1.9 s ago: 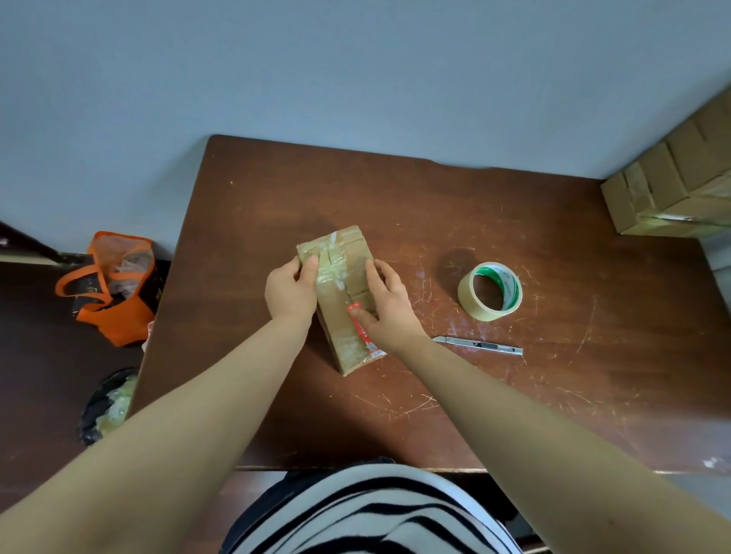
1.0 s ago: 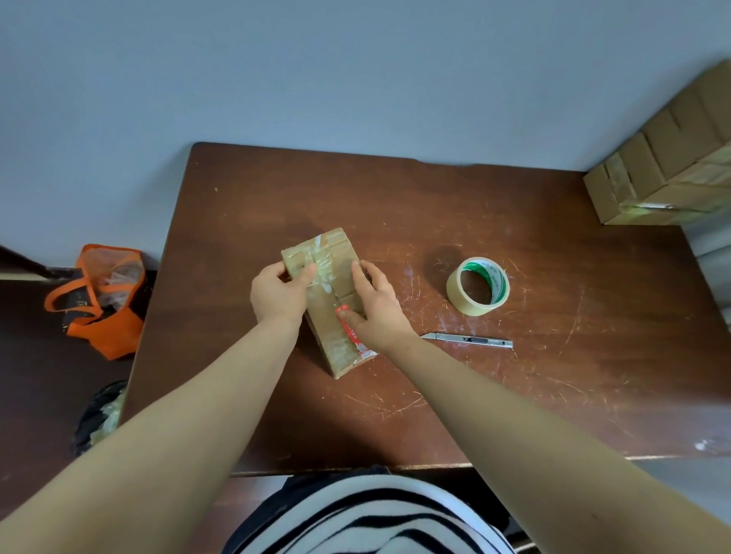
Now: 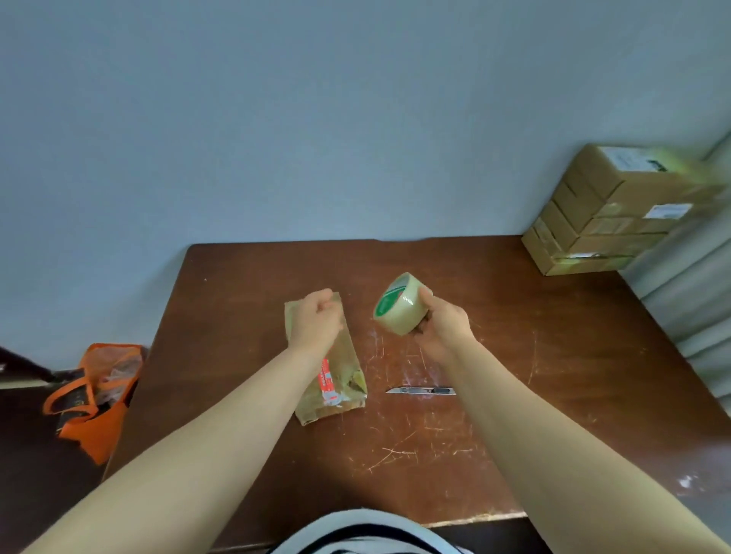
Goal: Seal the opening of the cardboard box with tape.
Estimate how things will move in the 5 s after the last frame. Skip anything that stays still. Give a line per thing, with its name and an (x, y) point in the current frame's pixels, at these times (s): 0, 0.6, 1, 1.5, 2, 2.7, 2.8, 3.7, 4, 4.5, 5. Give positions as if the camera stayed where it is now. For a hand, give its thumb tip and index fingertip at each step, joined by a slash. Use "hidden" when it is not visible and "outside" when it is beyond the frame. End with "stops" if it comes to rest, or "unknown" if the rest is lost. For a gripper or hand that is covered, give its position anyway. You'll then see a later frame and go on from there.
roll of clear packing tape: (401, 304) (407, 268) (407, 273) (411, 317) (441, 353) (525, 358) (527, 360) (500, 331) stops
silver utility knife: (421, 391) (421, 391) (421, 391) (421, 391) (421, 391) (421, 391) (421, 391) (421, 391) (421, 391) (440, 366) (428, 341)
left hand: (334, 308)/(331, 291) (362, 292)/(367, 256) (378, 261)/(381, 267) (386, 282)/(392, 292) (412, 301)/(408, 306) (399, 290)/(395, 292) (395, 298)/(390, 301) (372, 330)/(373, 337) (376, 328)/(370, 328) (378, 325)/(381, 330) (376, 321)/(379, 324)
right hand: (416, 293)/(412, 297) (435, 261)/(416, 261) (431, 268)/(410, 290) (410, 283)/(416, 309) (448, 337)/(447, 356) (514, 331)/(518, 352) (514, 333)/(525, 355) (435, 346)/(438, 314) (425, 366)/(430, 338) (441, 373)/(437, 372) (433, 351)/(428, 362)

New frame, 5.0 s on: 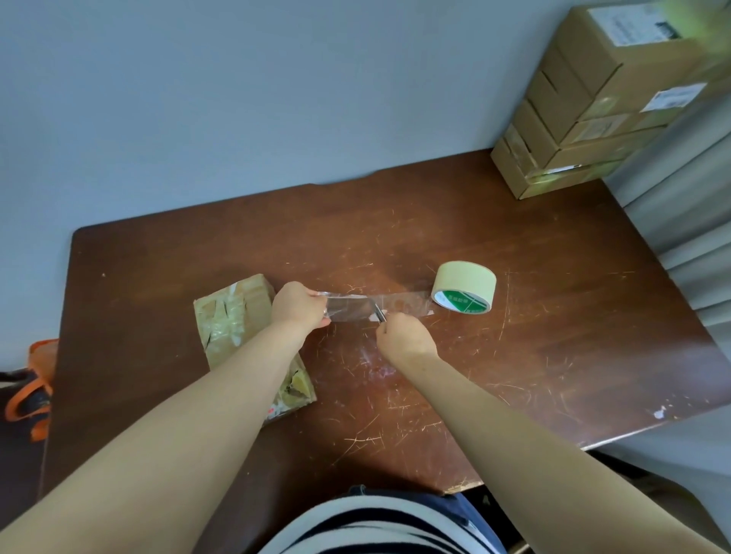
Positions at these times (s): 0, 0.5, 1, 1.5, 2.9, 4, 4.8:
small cardboard box with red label: (244, 335) (244, 335) (244, 335) (244, 335) (244, 335) (244, 335) (257, 348)
silver utility knife: (382, 315) (390, 356) (387, 394) stops
cut strip of clear tape: (348, 307) (320, 287) (308, 311) (202, 290) (203, 315) (218, 302) (209, 315)
left hand: (319, 299)/(324, 300) (303, 277)/(313, 292) (307, 291)/(311, 300) (198, 279)/(185, 263) (185, 310)/(196, 314) (271, 332)/(213, 285) (236, 323)/(214, 283)
right hand: (389, 325)/(386, 335) (402, 375)/(402, 352) (357, 263)/(325, 293) (252, 268)/(258, 275) (244, 295)/(245, 307) (245, 279)/(275, 286) (257, 280)/(251, 279)

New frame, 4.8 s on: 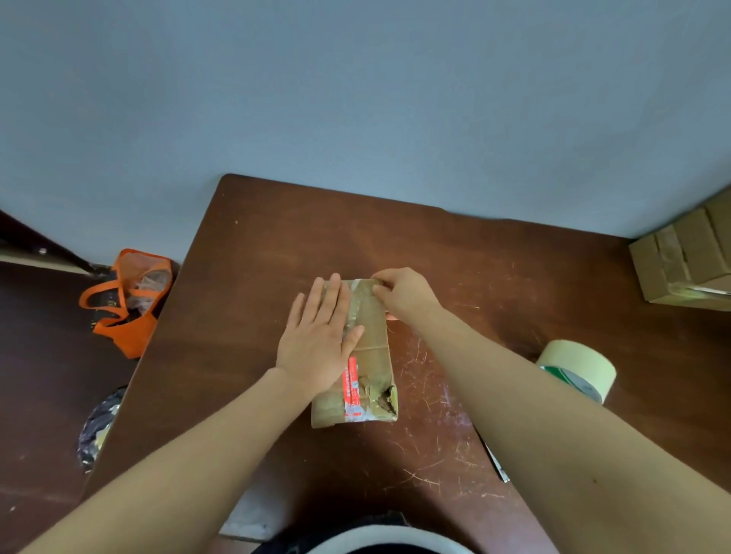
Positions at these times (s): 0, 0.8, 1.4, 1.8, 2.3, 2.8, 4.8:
small cardboard box with red label: (359, 351) (355, 351) (358, 351) (355, 352) (353, 353) (369, 349) (371, 337)
roll of clear packing tape: (577, 371) (577, 371) (577, 371) (577, 371) (577, 371) (577, 371) (589, 400)
left hand: (368, 325)/(349, 277) (326, 292)/(311, 276) (380, 330)/(372, 287) (359, 331)/(338, 288) (345, 348)/(308, 305) (391, 373)/(320, 326) (453, 334)/(442, 304)
right hand: (377, 285)/(368, 281) (378, 286)/(370, 274) (377, 285)/(371, 275) (377, 287)/(372, 276) (402, 337)/(402, 326) (402, 393)/(399, 385) (541, 384)/(559, 383)

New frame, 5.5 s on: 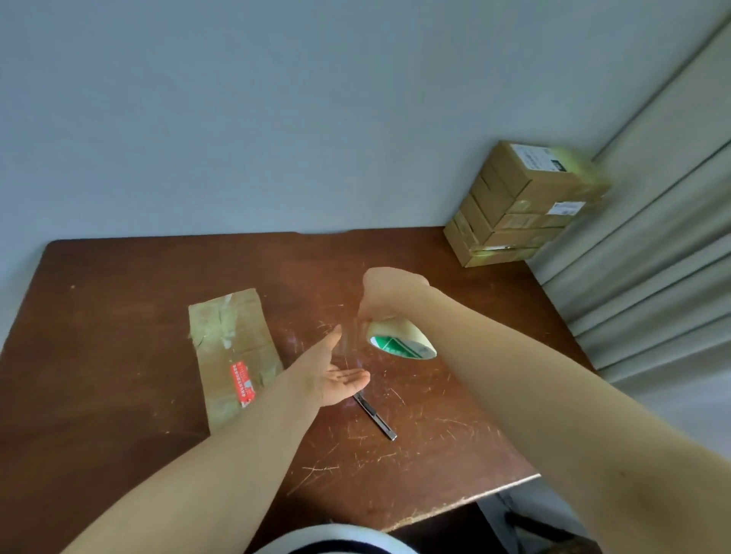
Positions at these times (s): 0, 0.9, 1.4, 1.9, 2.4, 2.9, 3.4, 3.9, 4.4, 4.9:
roll of clear packing tape: (401, 338) (417, 360) (440, 347) (415, 350) (427, 339) (455, 354) (421, 338) stops
silver utility knife: (373, 416) (373, 416) (373, 416) (373, 416) (373, 416) (373, 416) (373, 416) (361, 381) (376, 349) (357, 356)
cut strip of clear tape: hidden hidden hidden hidden hidden hidden hidden hidden (341, 329) (326, 314)
left hand: (350, 330)/(352, 369) (311, 295)/(312, 293) (307, 295)/(306, 293) (299, 287)/(288, 288) (309, 298)/(300, 296) (331, 311)/(324, 311) (312, 319)/(314, 319) (325, 317)/(318, 320) (325, 317)/(320, 318) (320, 312)/(318, 312)
right hand: (369, 309)/(374, 311) (395, 322)/(393, 304) (398, 317)/(423, 316) (398, 344)/(399, 325) (410, 333)/(415, 320) (423, 324)/(432, 325) (371, 338)/(366, 321) (371, 399)/(371, 380) (373, 353)/(366, 370) (360, 365)/(360, 375)

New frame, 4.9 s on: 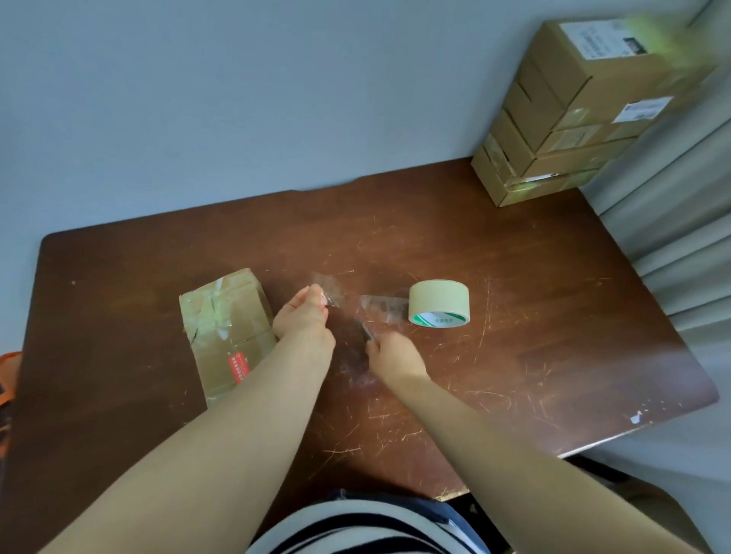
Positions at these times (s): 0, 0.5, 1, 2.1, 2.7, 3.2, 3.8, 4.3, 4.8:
small cardboard box with red label: (230, 332) (230, 332) (230, 332) (230, 332) (230, 332) (230, 332) (230, 332) (230, 332) (241, 344)
silver utility knife: (368, 332) (378, 364) stops
cut strip of clear tape: (328, 289) (326, 274) (264, 327) (263, 383) (269, 389) (267, 390) (265, 392) (265, 391) (277, 384)
left hand: (322, 287)/(319, 287) (322, 277)/(321, 278) (236, 329)/(227, 328) (241, 386)/(227, 388) (242, 390)/(233, 391) (240, 392)/(229, 395) (239, 400)/(225, 406) (236, 393)/(208, 364) (291, 416)/(245, 360)
right hand: (375, 339)/(377, 348) (370, 284)/(366, 277) (285, 333)/(291, 335) (292, 363)/(289, 373) (307, 379)/(301, 393) (295, 382)/(293, 395) (290, 384)/(295, 395) (286, 383)/(295, 389) (314, 352)/(309, 360)

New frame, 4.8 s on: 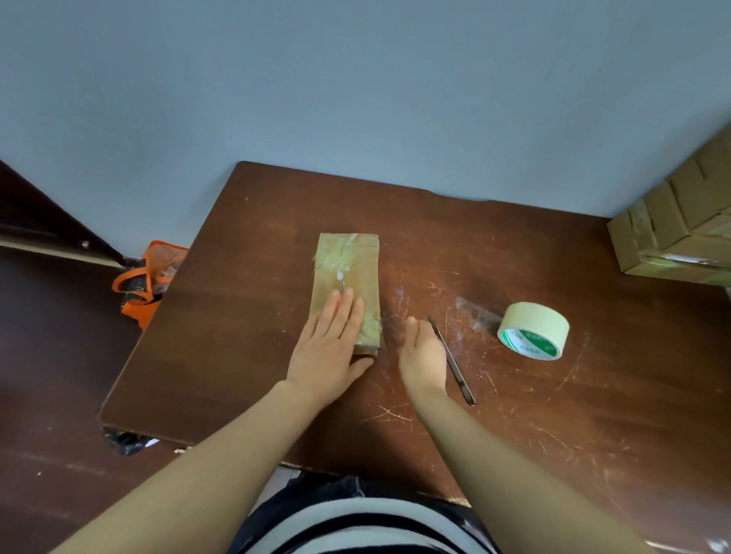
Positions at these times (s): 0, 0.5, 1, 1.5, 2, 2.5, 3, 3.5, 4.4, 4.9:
small cardboard box with red label: (346, 292) (347, 289) (347, 292) (347, 279) stops
left hand: (370, 361)/(353, 300) (358, 343)/(355, 308) (367, 342)/(355, 303) (373, 326)/(369, 287) (364, 337)/(348, 286) (358, 345)/(345, 291) (365, 341)/(343, 289) (365, 338)/(361, 293) (396, 322)/(394, 280) (391, 324)/(386, 275)
right hand: (411, 318)/(399, 326) (376, 310)/(378, 309) (385, 308)/(376, 315) (389, 314)/(393, 303) (381, 299)/(383, 297) (360, 305)/(373, 297) (376, 290)/(378, 301) (376, 297)/(381, 293) (488, 295)/(503, 288) (494, 289)/(496, 275)

